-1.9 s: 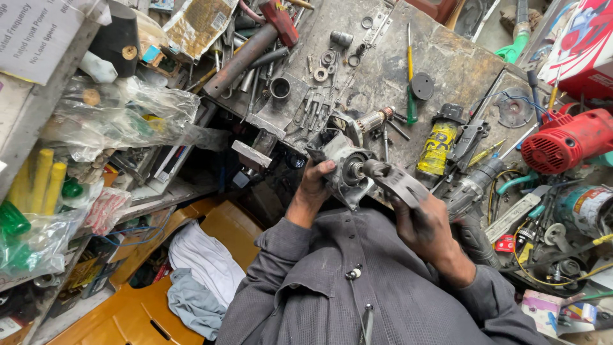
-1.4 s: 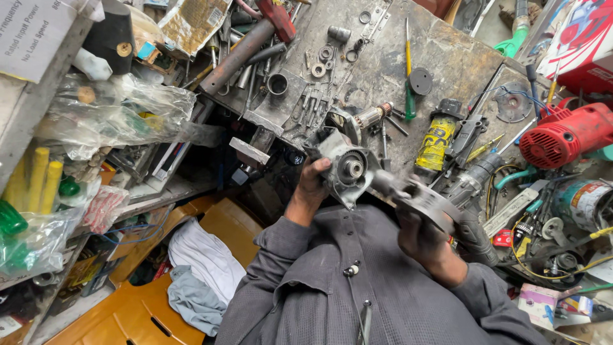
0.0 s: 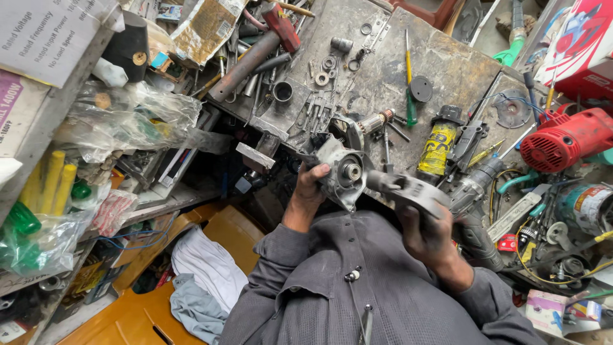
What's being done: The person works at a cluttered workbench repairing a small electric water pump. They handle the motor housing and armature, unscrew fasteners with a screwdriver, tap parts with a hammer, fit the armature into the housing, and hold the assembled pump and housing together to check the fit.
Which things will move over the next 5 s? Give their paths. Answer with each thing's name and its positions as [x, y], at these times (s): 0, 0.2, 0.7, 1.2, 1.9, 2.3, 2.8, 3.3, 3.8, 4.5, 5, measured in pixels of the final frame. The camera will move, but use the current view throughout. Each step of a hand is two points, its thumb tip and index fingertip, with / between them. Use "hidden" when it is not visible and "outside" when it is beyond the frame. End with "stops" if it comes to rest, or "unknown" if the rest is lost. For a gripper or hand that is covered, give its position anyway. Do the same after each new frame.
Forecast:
silver metal gear housing: [341, 172] [342, 171] [344, 172] [342, 171] [341, 175] [336, 171] [338, 169] [339, 167] [336, 169] [333, 169] [331, 163]
steel claw hammer: [412, 194] [397, 187] [432, 206] [412, 188] [437, 204] [389, 187] [413, 189] [465, 235] [386, 181] [389, 188] [443, 211]
left hand: [326, 168]/[337, 145] [328, 169]/[338, 143] [327, 168]/[339, 146] [327, 168]/[340, 145] [323, 172]/[337, 147] [319, 170]/[331, 141] [321, 165]/[332, 141] [320, 161]/[331, 136] [320, 164]/[331, 138] [315, 167]/[327, 142] [312, 158]/[325, 135]
right hand: [408, 205]/[402, 189] [398, 204]/[394, 198] [410, 207]/[404, 187] [408, 203]/[401, 190] [412, 202]/[404, 187] [402, 197]/[394, 186] [408, 203]/[405, 186] [405, 202]/[402, 187] [393, 200]/[389, 199] [418, 191]/[405, 195] [430, 192]/[428, 165]

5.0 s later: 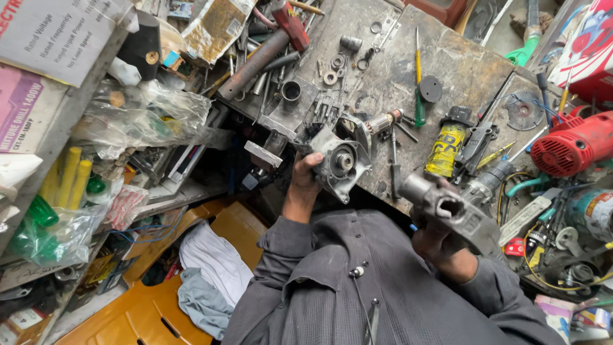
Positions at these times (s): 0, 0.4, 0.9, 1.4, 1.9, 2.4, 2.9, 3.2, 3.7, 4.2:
silver metal gear housing: [337, 162] [340, 162] [341, 165] [340, 167] [336, 167] [337, 170] [339, 172] [337, 173] [336, 171] [335, 177]
steel claw hammer: [448, 213] [427, 192] [415, 180] [393, 181] [439, 203] [403, 187] [393, 188] [388, 199] [421, 213] [398, 196]
left hand: [319, 157]/[332, 134] [321, 156]/[332, 132] [325, 158]/[336, 132] [326, 162]/[335, 133] [321, 163]/[331, 137] [321, 165]/[328, 135] [326, 167]/[331, 132] [323, 172]/[330, 136] [321, 167]/[329, 136] [325, 172]/[332, 144]
right hand: [435, 194]/[435, 166] [407, 190]/[397, 182] [403, 195]/[393, 193] [397, 194]/[392, 196] [427, 186]/[406, 191] [393, 200]/[383, 191] [393, 201]/[386, 199] [388, 211]/[382, 205] [392, 196]/[384, 191] [391, 197]/[383, 193]

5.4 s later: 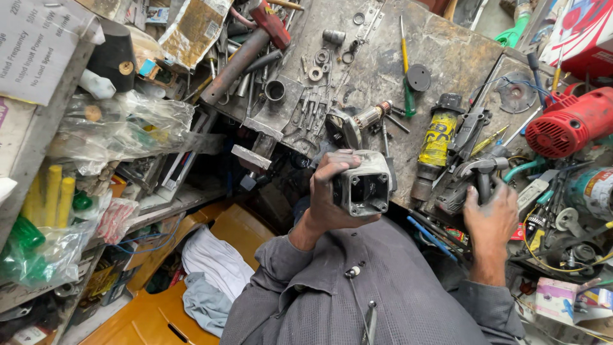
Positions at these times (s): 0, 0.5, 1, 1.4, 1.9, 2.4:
silver metal gear housing: [362, 184] [347, 174] [349, 176] [336, 176] [310, 181] [321, 179]
left hand: [382, 212]/[346, 166] [355, 185]/[343, 143] [364, 188]/[346, 148] [350, 185]/[330, 153] [308, 176]/[296, 158] [289, 174]/[311, 157]
right hand: [471, 187]/[496, 177] [377, 195]/[383, 171] [373, 189]/[379, 187] [369, 181]/[372, 181] [366, 138]/[373, 132] [363, 110]/[350, 122]

